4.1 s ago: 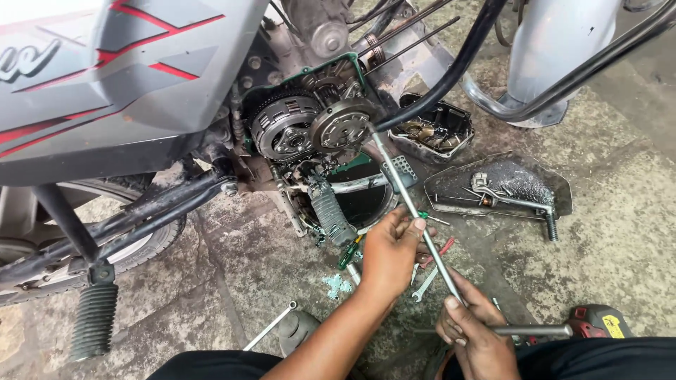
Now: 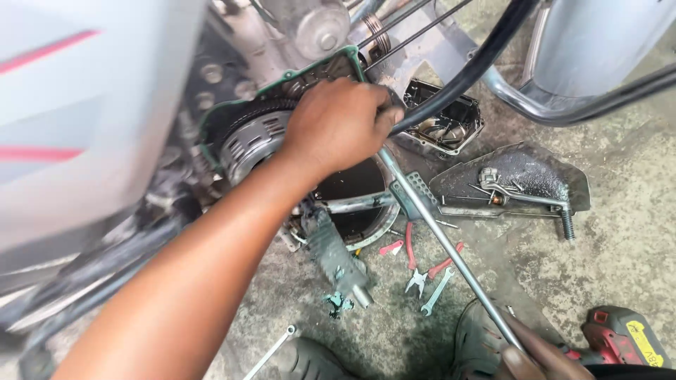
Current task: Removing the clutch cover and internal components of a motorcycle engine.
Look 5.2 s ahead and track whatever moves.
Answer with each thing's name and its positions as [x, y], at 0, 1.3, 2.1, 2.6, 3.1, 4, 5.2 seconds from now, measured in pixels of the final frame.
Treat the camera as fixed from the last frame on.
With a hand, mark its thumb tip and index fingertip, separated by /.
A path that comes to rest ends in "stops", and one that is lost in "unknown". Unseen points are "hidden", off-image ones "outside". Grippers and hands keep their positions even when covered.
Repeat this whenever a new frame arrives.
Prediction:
steel T-handle socket wrench: hidden [422, 265] [418, 268] [418, 275] [416, 281] [432, 274] [368, 283]
left hand: [394, 114]/[383, 113] [344, 169]/[351, 101] [337, 166]/[348, 99] [387, 134]/[357, 117] [385, 132]/[350, 128] [376, 138]/[361, 116] [314, 352]/[295, 370]

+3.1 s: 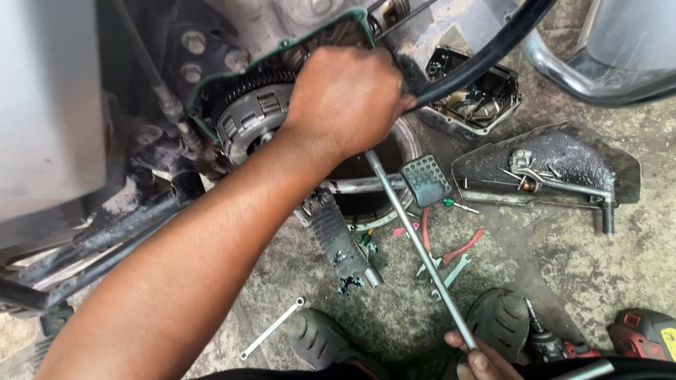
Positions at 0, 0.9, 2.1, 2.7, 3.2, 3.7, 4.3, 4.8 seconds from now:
steel T-handle socket wrench: [431, 268] [449, 270] [378, 274] [359, 268] [356, 263] [349, 244] [328, 243] [327, 249]
red-handled pliers: [436, 253] [436, 253] [436, 253] [453, 257] outside outside outside [548, 295]
left hand: [411, 107]/[371, 101] [399, 115]/[384, 88] [315, 339]/[295, 354] [302, 319]/[286, 325] [294, 314]/[256, 344] [289, 292]/[250, 322] [255, 295]/[218, 332] [251, 302]/[211, 340]
right hand: [482, 353]/[452, 339] [500, 348]/[462, 327] [540, 286]/[543, 262] [471, 276]/[458, 267] [669, 228]/[666, 217] unknown

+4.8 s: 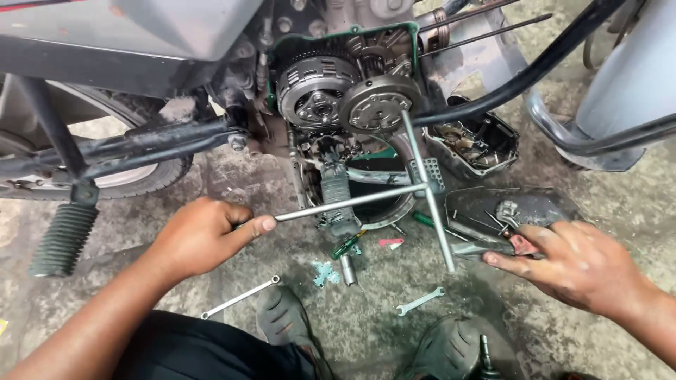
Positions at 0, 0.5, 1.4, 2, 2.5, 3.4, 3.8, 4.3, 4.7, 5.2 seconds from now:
steel T-handle socket wrench: [343, 204] [345, 190] [343, 180] [345, 184] [342, 192] [342, 186] [335, 205] [341, 188] [340, 187] [345, 201]
red-handled pliers: [507, 247] [498, 277] [475, 309] outside [440, 302] [412, 354] [449, 300] [427, 331] outside [483, 258]
left hand: [274, 223]/[230, 247] [275, 211]/[239, 235] [271, 202]/[232, 230] [270, 204]/[235, 228] [271, 212]/[227, 233] [269, 205]/[228, 229] [268, 215]/[227, 234] [268, 208]/[231, 231] [266, 207]/[233, 231] [272, 216]/[227, 236]
right hand: [527, 257]/[480, 254] [512, 261]/[479, 264] [465, 264]/[463, 247] [498, 285]/[497, 294] [499, 247]/[468, 256] [496, 265]/[468, 281] [494, 238]/[461, 246] [490, 265]/[458, 273] [501, 283]/[489, 293] [510, 241]/[477, 232]

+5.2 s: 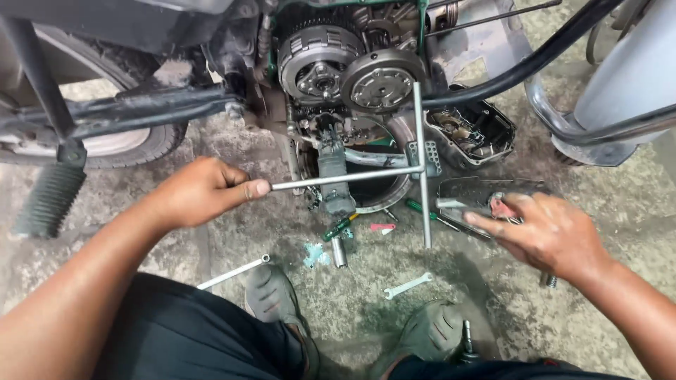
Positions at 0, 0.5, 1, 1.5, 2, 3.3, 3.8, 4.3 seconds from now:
red-handled pliers: [489, 211] [482, 225] [482, 225] [482, 230] [468, 279] [469, 241] [469, 243] [481, 216]
right hand: [497, 226]/[467, 215] [482, 235]/[481, 198] [487, 240]/[482, 205] [483, 243]/[481, 211] [466, 273]/[457, 274] [472, 244]/[447, 249] [484, 231]/[477, 237] [484, 232]/[465, 215]

